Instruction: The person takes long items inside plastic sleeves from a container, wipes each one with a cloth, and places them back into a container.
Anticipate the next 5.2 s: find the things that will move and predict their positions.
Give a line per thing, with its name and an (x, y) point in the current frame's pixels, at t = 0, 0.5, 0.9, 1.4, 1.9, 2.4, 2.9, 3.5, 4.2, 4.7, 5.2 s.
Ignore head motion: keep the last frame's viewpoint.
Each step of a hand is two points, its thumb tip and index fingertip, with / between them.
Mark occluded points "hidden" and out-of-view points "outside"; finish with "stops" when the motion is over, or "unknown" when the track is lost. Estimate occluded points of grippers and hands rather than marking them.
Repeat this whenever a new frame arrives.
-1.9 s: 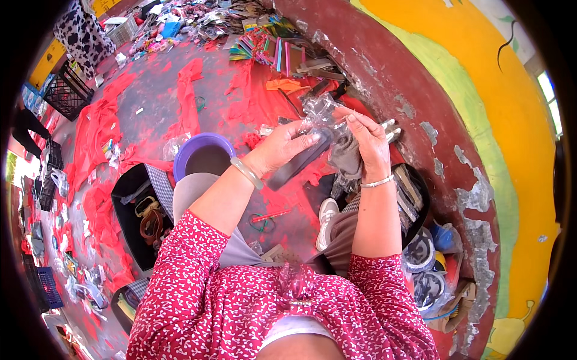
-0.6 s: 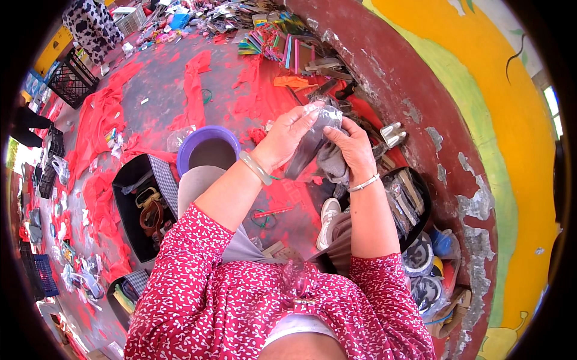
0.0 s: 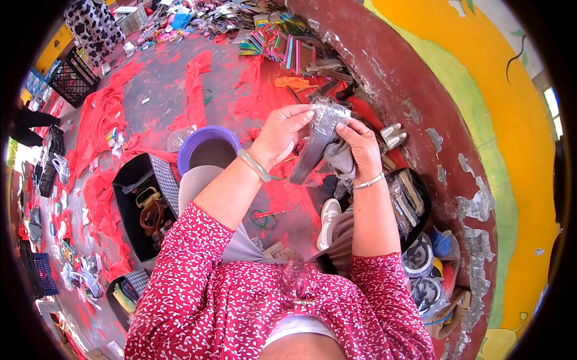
dark grey belt in crinkled clear plastic sleeve: (315, 142) (309, 146) (316, 152) (285, 111) (289, 107) (301, 91) (263, 88) (88, 172) (126, 124) (429, 161) (415, 199)
grey wiping cloth: (339, 157) (331, 158) (337, 157) (314, 177) (312, 175) (314, 171) (309, 173) (320, 180) (266, 184) hidden hidden
left hand: (309, 111)/(318, 106) (310, 116)/(312, 110) (324, 121)/(334, 115) (260, 88)/(273, 84) (274, 88)/(290, 83) (310, 112)/(319, 109) (273, 88)/(281, 80) (76, 169)/(77, 162) (125, 124)/(121, 112) (380, 169)/(384, 157) (321, 150)/(324, 152)
right hand: (338, 126)/(336, 119) (330, 126)/(328, 120) (336, 123)/(332, 117) (303, 146)/(315, 118) (302, 147)/(313, 137) (305, 141)/(312, 134) (297, 145)/(306, 135) (307, 155)/(308, 151) (240, 149)/(248, 109) (391, 181)/(401, 176) (415, 225)/(420, 222)

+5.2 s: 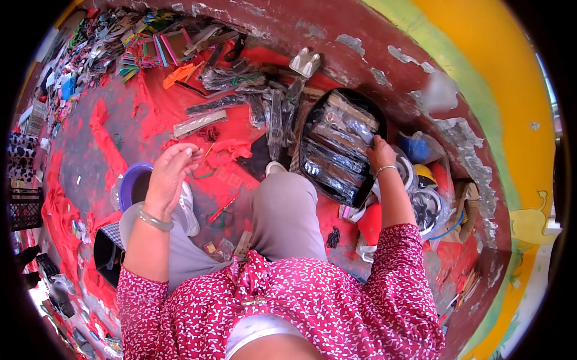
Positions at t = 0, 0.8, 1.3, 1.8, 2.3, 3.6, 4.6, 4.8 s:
dark grey belt in crinkled clear plastic sleeve: (347, 126) (342, 125) (327, 120) (315, 112) (315, 112) hidden hidden hidden
black belt with silver buckle in clear plastic sleeve: hidden hidden hidden (278, 101) (277, 111) (143, 158) (142, 161) (150, 158)
grey wiping cloth: hidden hidden hidden hidden (279, 149) (190, 133) (196, 101) (238, 122)
left hand: (186, 151)/(194, 149) (195, 155)/(200, 154) (189, 166)/(195, 163) (174, 182)/(178, 173) (178, 187)/(181, 177) (126, 154)/(133, 140) (125, 154)/(131, 149) (142, 153)/(146, 146)
right hand: (370, 148)/(375, 142) (341, 138)/(343, 131) (335, 116)/(338, 112) (268, 126)/(278, 121) (268, 132)/(274, 137) (186, 110)/(177, 101) (219, 67)/(220, 66) (223, 91)/(230, 84)

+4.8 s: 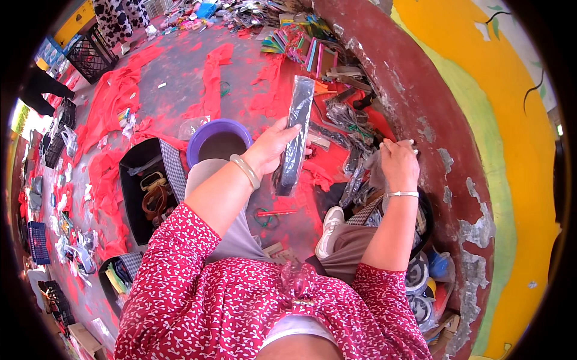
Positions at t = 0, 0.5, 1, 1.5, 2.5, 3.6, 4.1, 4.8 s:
black belt with silver buckle in clear plastic sleeve: (295, 135) (301, 151) (309, 160) (325, 159) (348, 158) (313, 142) (313, 142) (312, 170)
grey wiping cloth: (377, 168) (381, 150) (318, 121) (343, 130) (393, 137) (379, 148) (363, 158) (333, 121)
left hand: (301, 128)/(303, 125) (310, 151)/(314, 143) (319, 143)/(327, 139) (320, 165)/(320, 136) (322, 177)/(336, 151) (314, 152)/(320, 128) (317, 150)/(322, 127) (322, 164)/(329, 150)
right hand: (386, 142)/(388, 140) (402, 124)/(395, 125) (351, 137)/(341, 141) (332, 138)/(336, 130) (422, 128)/(401, 114) (387, 133)/(381, 127) (372, 137)/(382, 145) (336, 139)/(332, 129)

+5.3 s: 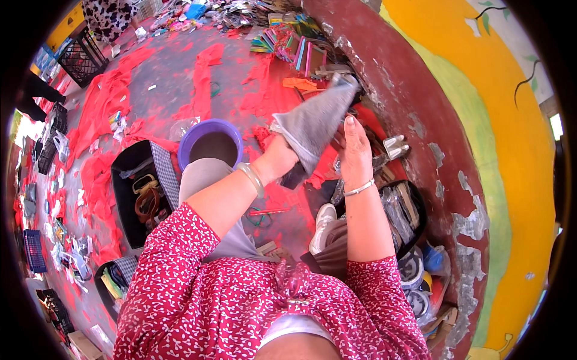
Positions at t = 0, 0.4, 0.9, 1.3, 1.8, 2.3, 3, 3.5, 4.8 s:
black belt with silver buckle in clear plastic sleeve: (311, 144) (341, 156) (339, 155) (342, 125) (332, 117) (281, 111) (282, 104) (253, 100) (290, 106)
grey wiping cloth: (316, 124) (362, 139) (354, 142) (322, 145) (323, 157) (308, 166) (311, 156) (335, 122) (338, 138)
left hand: (317, 147)/(320, 123) (329, 178)/(323, 166) (327, 176)/(319, 167) (317, 158)/(321, 143) (299, 106)/(304, 112) (269, 84)/(282, 91) (282, 89)/(293, 100) (238, 78)/(253, 84) (295, 98)/(298, 102)
right hand: (351, 119)/(344, 117) (387, 120)/(376, 117) (369, 119)/(363, 120) (327, 127)/(325, 125) (325, 133)/(318, 134) (300, 154)/(301, 138) (327, 124)/(318, 132) (367, 117)/(338, 107) (369, 118)/(348, 108)

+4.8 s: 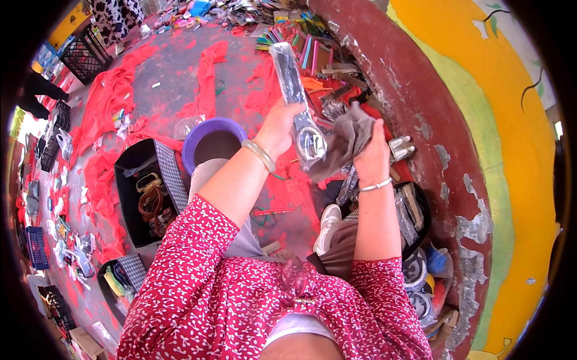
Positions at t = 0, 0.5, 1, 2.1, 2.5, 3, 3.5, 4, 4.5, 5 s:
black belt with silver buckle in clear plastic sleeve: (297, 106) (324, 134) (344, 159) (325, 130) (341, 133) (350, 157) (354, 161) (359, 154) (352, 114) (339, 122)
grey wiping cloth: (345, 139) (306, 134) (393, 112) (327, 120) (317, 130) (368, 120) (377, 126) (372, 126) (320, 123) (320, 145)
left hand: (302, 98)/(305, 102) (313, 116)/(326, 116) (339, 149)/(350, 157) (325, 132)/(332, 130) (338, 158)/(341, 145) (346, 170)/(351, 158) (344, 177)/(346, 166) (345, 171)/(350, 161) (336, 145)/(337, 129) (307, 94)/(312, 103)
right hand: (377, 119)/(356, 109) (323, 145)/(316, 122) (401, 124)/(402, 112) (368, 114)/(359, 111) (336, 123)/(339, 118) (394, 116)/(386, 111) (404, 119)/(399, 114) (397, 117)/(393, 113) (333, 125)/(335, 116) (332, 132)/(327, 127)

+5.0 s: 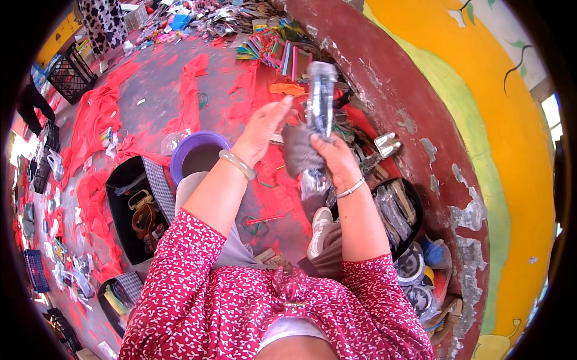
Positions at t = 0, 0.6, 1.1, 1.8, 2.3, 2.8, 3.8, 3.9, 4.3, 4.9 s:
black belt with silver buckle in clear plastic sleeve: (318, 126) (266, 118) (268, 130) (314, 165) (295, 172) (294, 180) (292, 184) (292, 184) (301, 181) (296, 178)
grey wiping cloth: (302, 150) (276, 173) (345, 120) (331, 142) (364, 134) (334, 137) (327, 140) (333, 137) (357, 138) (337, 135)
left hand: (285, 101)/(291, 109) (253, 87)/(263, 94) (276, 103)/(277, 96) (320, 176)/(326, 165) (317, 158)/(320, 148) (324, 164)/(331, 153) (321, 167)/(330, 154) (322, 169)/(333, 153) (325, 173)/(338, 154) (328, 153)/(332, 142)
right hand: (312, 137)/(307, 132) (284, 171)/(277, 160) (371, 124)/(359, 114) (324, 137)/(332, 127) (390, 121)/(372, 117) (331, 125)/(339, 116) (335, 125)/(343, 116) (341, 123)/(349, 114) (377, 118)/(382, 114) (344, 121)/(353, 105)

